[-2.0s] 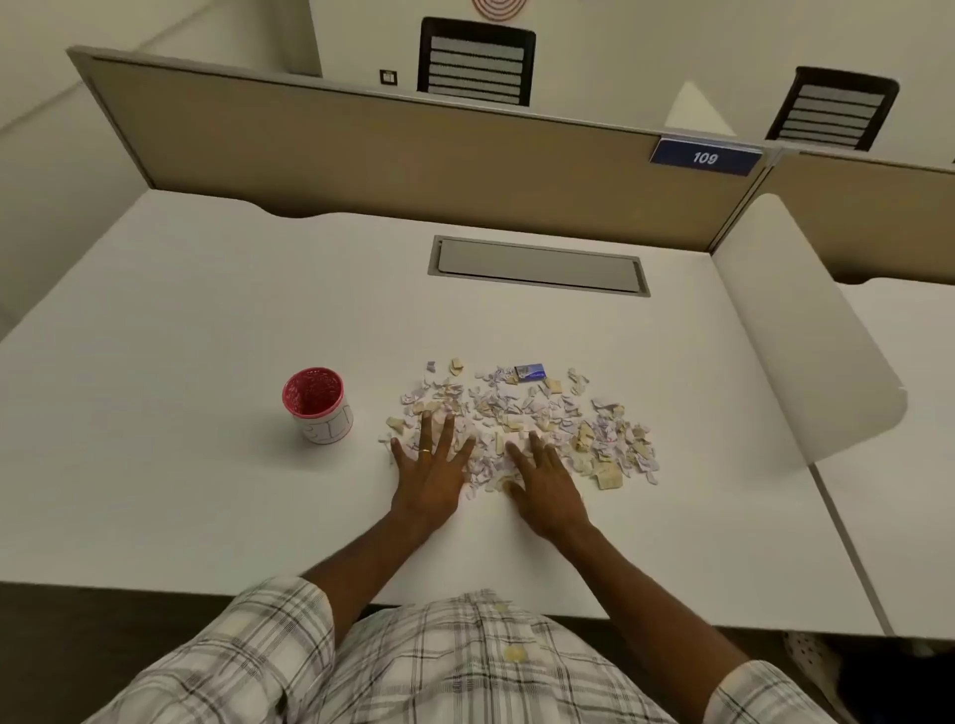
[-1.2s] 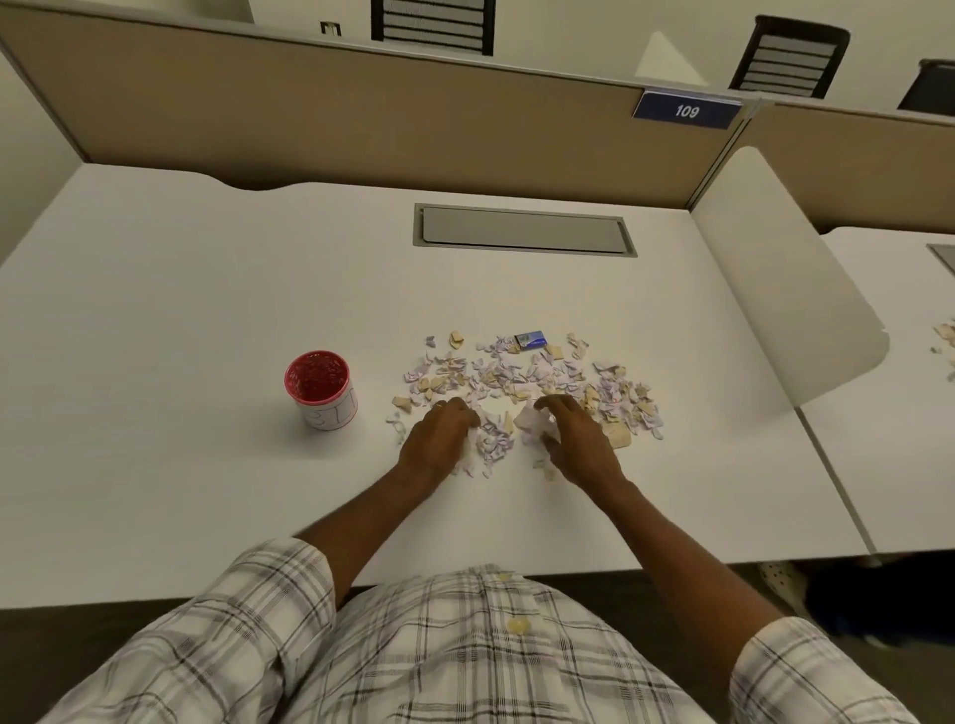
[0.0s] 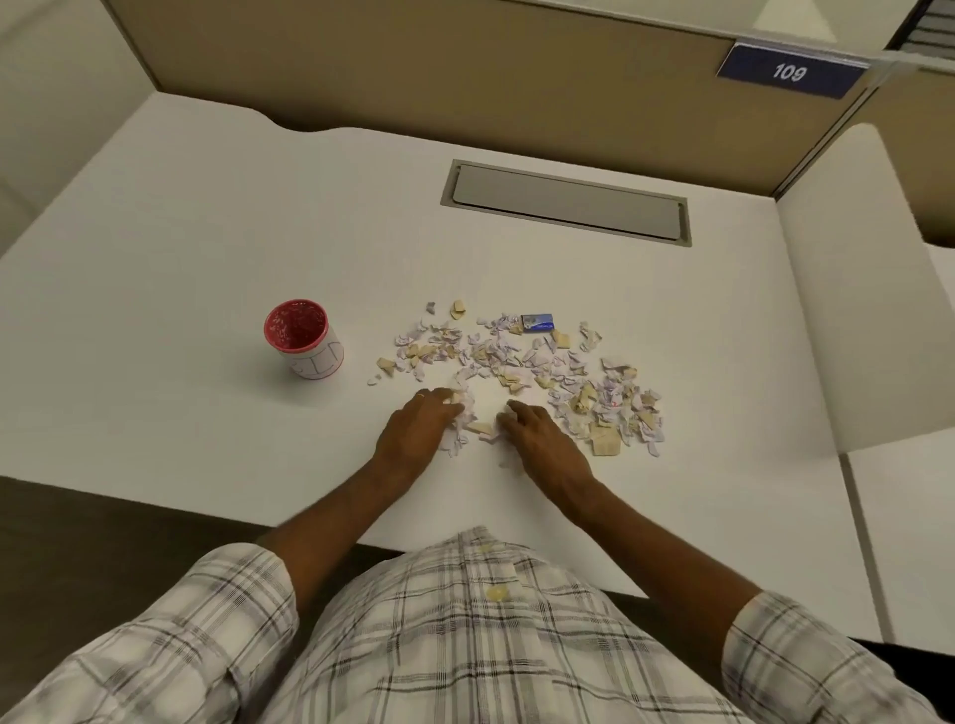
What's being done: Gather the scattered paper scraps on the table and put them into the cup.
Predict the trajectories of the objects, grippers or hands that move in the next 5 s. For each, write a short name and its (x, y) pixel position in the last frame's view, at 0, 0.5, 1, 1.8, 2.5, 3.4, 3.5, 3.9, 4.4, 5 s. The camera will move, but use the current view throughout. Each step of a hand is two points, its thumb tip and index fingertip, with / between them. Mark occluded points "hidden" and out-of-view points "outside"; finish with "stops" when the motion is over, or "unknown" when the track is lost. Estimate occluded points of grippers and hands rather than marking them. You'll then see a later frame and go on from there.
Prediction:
bunch of paper scraps: (457, 413) (424, 352) (302, 291) (306, 326) (310, 322) (303, 333) (302, 334) (299, 339) (299, 339) hidden
bunch of paper scraps: (507, 421) (510, 391) (504, 384) (511, 386) (514, 390) (498, 404) (496, 401) (427, 362) (301, 312) (297, 330)
left hand: (457, 413)/(461, 395) (411, 359)/(426, 343) (285, 301)/(294, 278) (302, 338)/(302, 304) (293, 317)/(293, 314) (312, 334)/(310, 323) (311, 357)/(306, 335) (341, 454)/(336, 418) (329, 452)/(318, 405) (329, 451)/(319, 406)
right hand: (523, 445)/(504, 414) (513, 399)/(500, 390) (498, 389)/(491, 375) (503, 393)/(497, 379) (507, 395)/(500, 382) (493, 413)/(483, 402) (491, 410)/(482, 400) (426, 370)/(415, 363) (303, 310)/(288, 307) (295, 321)/(271, 310)

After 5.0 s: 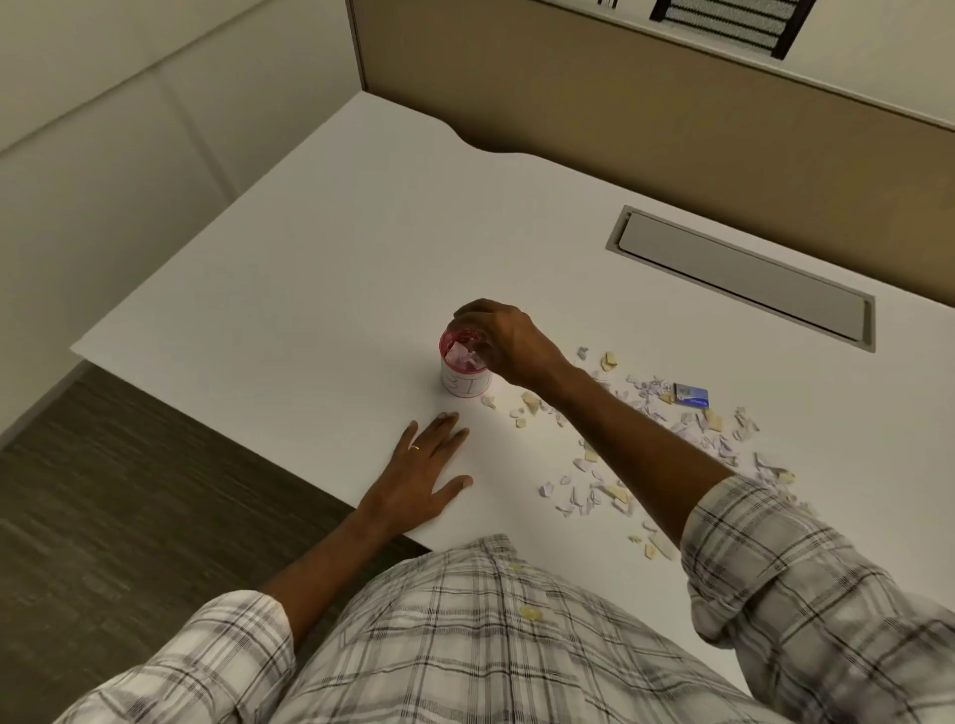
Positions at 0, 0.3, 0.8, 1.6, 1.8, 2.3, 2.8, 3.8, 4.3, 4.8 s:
bunch of paper scraps: hidden hidden hidden hidden hidden hidden hidden (616, 494) (581, 487) (576, 487)
bunch of paper scraps: hidden hidden (596, 482) (640, 480) (662, 501) (617, 481) (642, 500) (640, 493) (661, 490) (650, 519)
left hand: (467, 475)/(462, 425) (467, 476)/(462, 427) (482, 476)/(477, 435) (555, 471)/(566, 458) (550, 455)/(534, 409) (568, 483)/(554, 430) (587, 532)/(591, 476) (627, 521)/(645, 458) (587, 502)/(593, 458) (577, 508)/(586, 461)
right hand: (475, 345)/(455, 329) (514, 359)/(515, 355) (595, 489)/(591, 476) (643, 499)/(642, 481) (639, 520)/(671, 476) (608, 487)/(612, 468) (611, 517)/(636, 466) (646, 519)/(632, 496) (624, 505)/(648, 455) (624, 541)/(644, 490)

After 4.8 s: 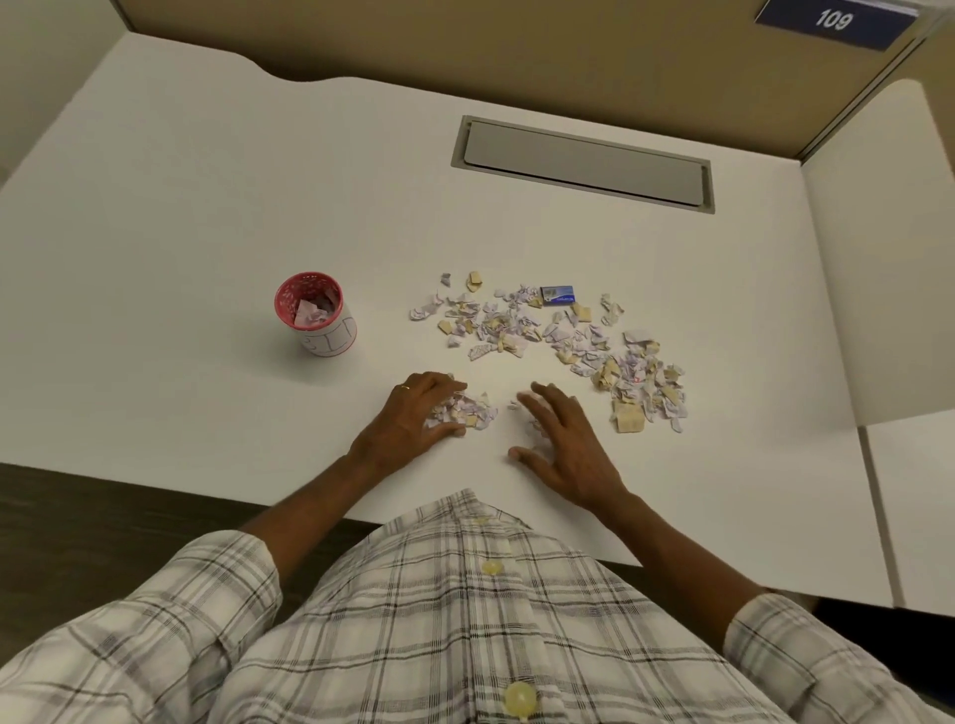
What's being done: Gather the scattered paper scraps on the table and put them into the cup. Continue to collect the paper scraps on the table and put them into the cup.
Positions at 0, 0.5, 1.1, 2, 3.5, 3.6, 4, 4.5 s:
bunch of paper scraps: (460, 411) (441, 407) (442, 400) (442, 389) (296, 278) (299, 284) (313, 304) (311, 305)
bunch of paper scraps: (533, 419) (536, 418) (525, 408) (521, 388) (304, 272) (305, 273) (312, 281) hidden
left hand: (464, 430)/(464, 384) (455, 424)/(452, 385) (432, 420)/(457, 380) (430, 385)/(438, 381) (297, 286)/(286, 254) (299, 283)/(289, 253) (285, 290)/(282, 244) (359, 329)/(359, 324)
right hand: (513, 447)/(523, 395) (531, 424)/(531, 395) (536, 444)/(520, 403) (538, 390)/(517, 372) (302, 266)/(304, 263) (304, 264)/(307, 267) (319, 277)/(309, 271) (381, 346)/(394, 337)

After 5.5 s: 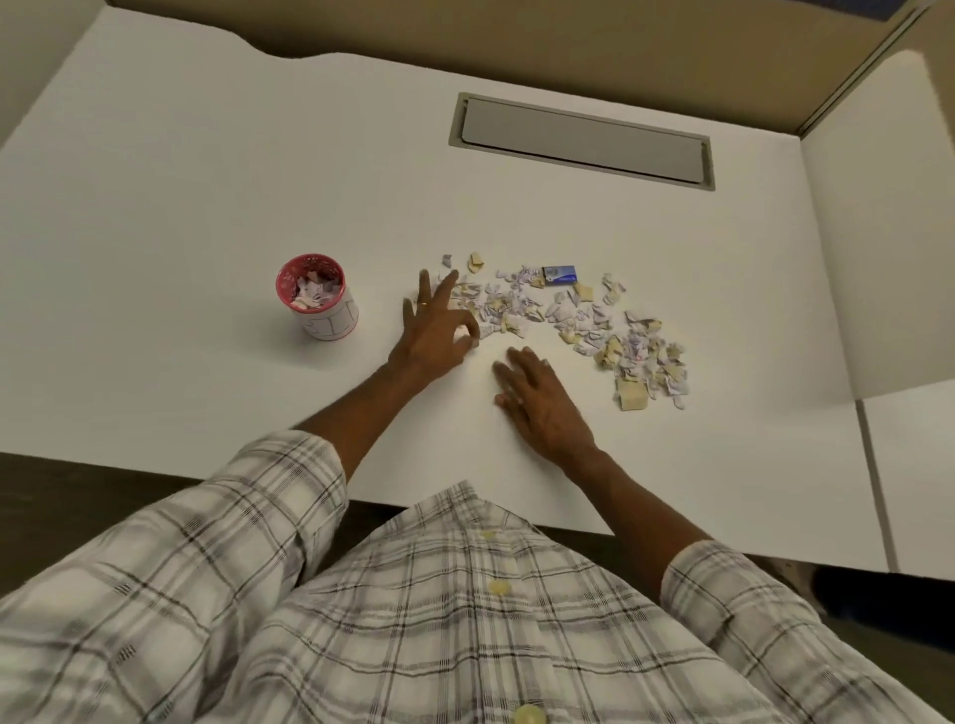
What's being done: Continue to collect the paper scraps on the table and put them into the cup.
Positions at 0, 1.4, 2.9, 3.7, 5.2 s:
bunch of paper scraps: (455, 316) (467, 358) (455, 368) (454, 365) (293, 270)
bunch of paper scraps: hidden (558, 401) (556, 397) (511, 373) (316, 263)
left hand: (472, 343)/(472, 341) (489, 385)/(481, 344) (461, 399)/(456, 318) (447, 362)/(452, 354) (309, 272)/(298, 241)
right hand: (502, 396)/(503, 363) (536, 421)/(556, 383) (572, 427)/(558, 386) (521, 375)/(505, 368) (319, 277)/(312, 260)

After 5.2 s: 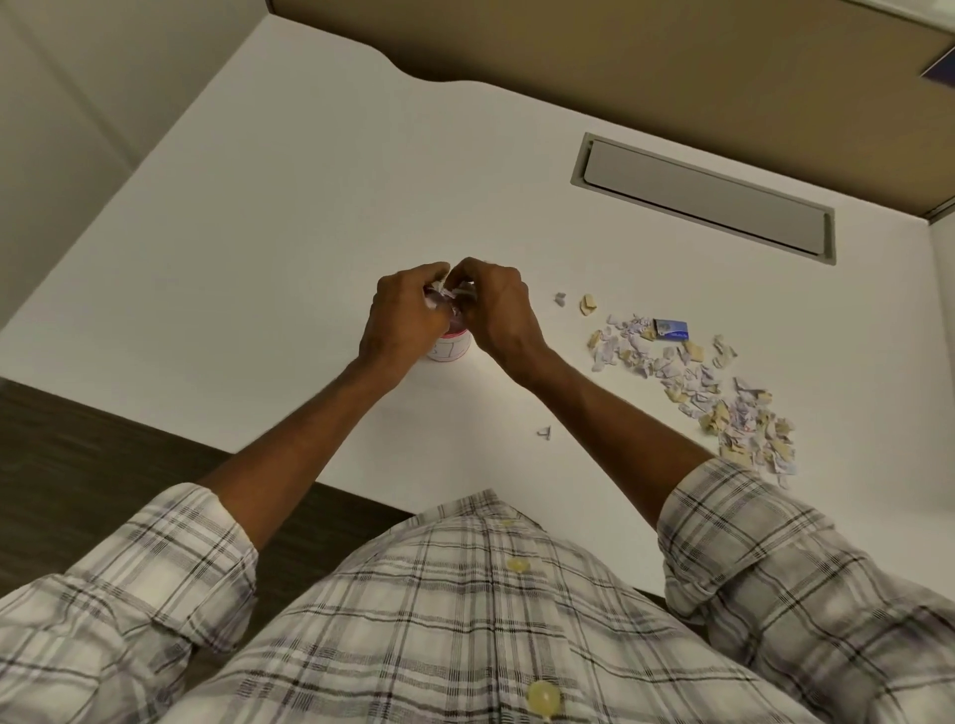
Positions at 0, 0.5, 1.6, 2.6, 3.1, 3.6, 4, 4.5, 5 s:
bunch of paper scraps: hidden hidden hidden hidden hidden hidden (646, 433) (618, 423) (605, 428)
bunch of paper scraps: hidden hidden hidden (690, 436) (688, 431) (639, 409) (668, 433) (644, 423) (655, 424)
left hand: (453, 300)/(446, 268) (434, 298)/(439, 257) (462, 315)/(471, 315) (447, 322)/(461, 317) (445, 319)/(457, 320) (448, 322)/(448, 314) (445, 315)/(451, 318) (445, 319)/(450, 314) (613, 374)/(612, 340)
right hand: (460, 306)/(457, 289) (464, 299)/(458, 285) (548, 441)/(537, 418) (681, 448)/(696, 423) (683, 433)/(698, 406) (608, 400)/(633, 372) (656, 438)/(665, 413) (647, 457)/(636, 416) (652, 429)/(654, 422)

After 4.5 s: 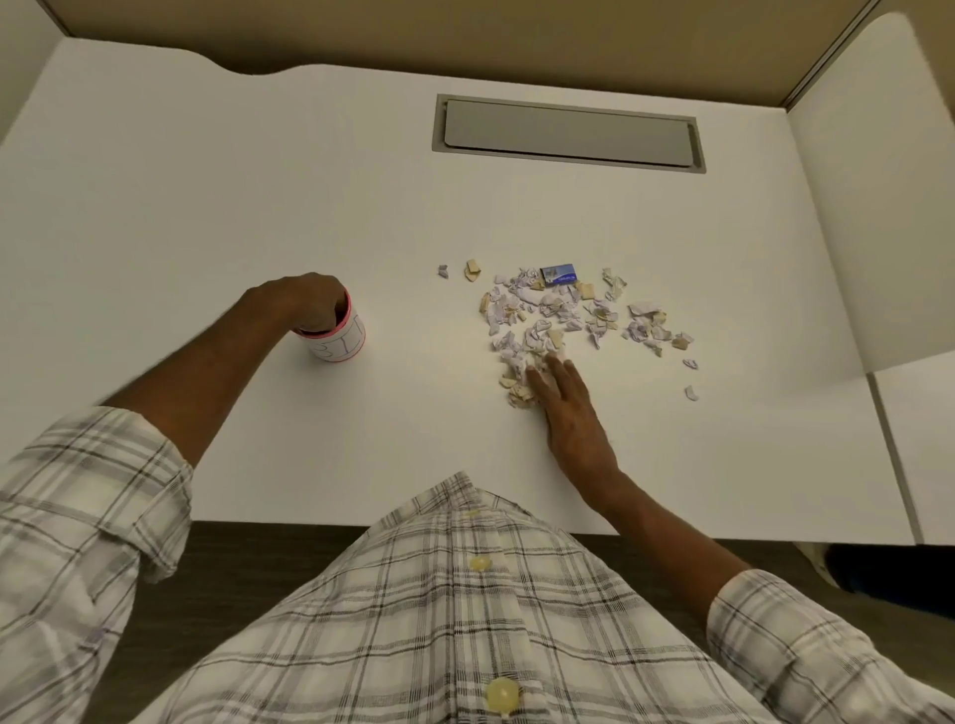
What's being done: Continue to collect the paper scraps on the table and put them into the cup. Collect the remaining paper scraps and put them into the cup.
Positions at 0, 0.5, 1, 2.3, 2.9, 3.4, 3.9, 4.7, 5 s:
bunch of paper scraps: (521, 381) (510, 388) (511, 378) (506, 384) (394, 301) (296, 292) (301, 289) (311, 312) (311, 312)
bunch of paper scraps: (546, 373) (556, 372) (531, 351) (534, 375) (431, 313) (327, 280) (319, 278) (332, 306) (332, 306)
left hand: (317, 322)/(326, 315) (484, 336)/(481, 301) (512, 390)/(518, 374) (494, 383)/(487, 381) (392, 303)/(396, 309) (310, 288)/(309, 290) (291, 273)/(307, 282) (293, 279)/(296, 274) (319, 305)/(328, 294)
right hand: (557, 405)/(537, 368) (554, 378)/(555, 370) (540, 372)/(530, 347) (544, 388)/(533, 376) (432, 318)/(432, 326) (323, 278)/(320, 273) (317, 268)/(318, 279) (339, 269)/(350, 264) (414, 326)/(375, 306)

